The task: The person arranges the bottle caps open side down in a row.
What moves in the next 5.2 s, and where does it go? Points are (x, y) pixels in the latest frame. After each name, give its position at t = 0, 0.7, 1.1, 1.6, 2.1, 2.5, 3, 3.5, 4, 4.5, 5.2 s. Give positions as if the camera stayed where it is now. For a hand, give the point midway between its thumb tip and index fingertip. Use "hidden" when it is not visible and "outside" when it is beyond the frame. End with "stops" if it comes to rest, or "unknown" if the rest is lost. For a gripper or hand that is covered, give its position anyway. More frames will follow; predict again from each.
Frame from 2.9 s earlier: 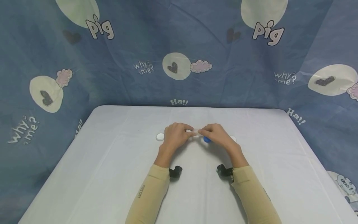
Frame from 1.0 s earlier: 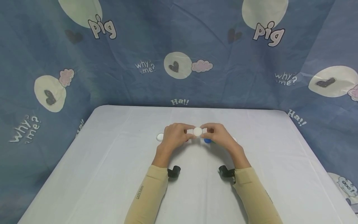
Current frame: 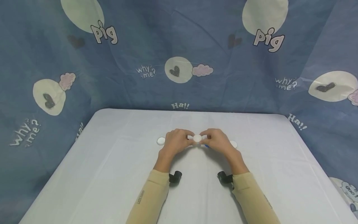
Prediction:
left hand: (190, 138) (191, 141) (191, 141) (188, 140) (180, 141) (180, 142) (181, 141) (182, 138) stops
right hand: (194, 138) (195, 142) (195, 142) (193, 139) (187, 141) (185, 143) (182, 142) (183, 140) (184, 137) (185, 137) (187, 140)

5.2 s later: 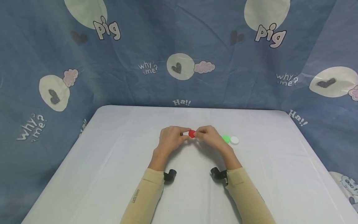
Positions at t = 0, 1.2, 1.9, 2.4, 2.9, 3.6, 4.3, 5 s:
left hand: (186, 133) (185, 134) (183, 135) (183, 138) (183, 137) (174, 135) stops
right hand: (189, 135) (187, 133) (187, 136) (187, 139) (186, 137) (180, 136) stops

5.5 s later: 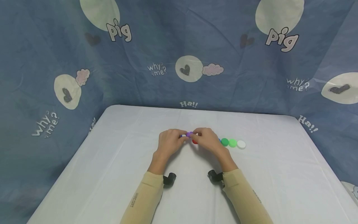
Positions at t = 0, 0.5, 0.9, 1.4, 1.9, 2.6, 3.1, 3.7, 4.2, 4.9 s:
left hand: (183, 136) (182, 133) (183, 133) (184, 135) (185, 134) (184, 134) (182, 133) (182, 137) (181, 138) (175, 135)

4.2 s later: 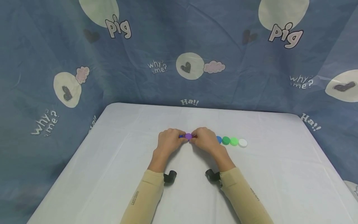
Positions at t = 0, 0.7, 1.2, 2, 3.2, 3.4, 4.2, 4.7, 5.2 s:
left hand: (182, 137) (176, 134) (172, 135) (174, 133) stops
right hand: (185, 138) (181, 134) (175, 135) (176, 133) stops

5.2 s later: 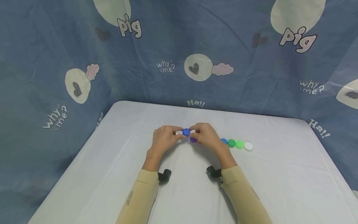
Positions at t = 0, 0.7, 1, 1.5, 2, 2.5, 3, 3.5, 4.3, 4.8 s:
left hand: (179, 132) (178, 134) (178, 136) (178, 136) (177, 135) (168, 136) stops
right hand: (183, 132) (183, 135) (183, 136) (183, 137) (180, 135) (174, 136) (173, 135) (172, 133) (173, 131) (175, 131)

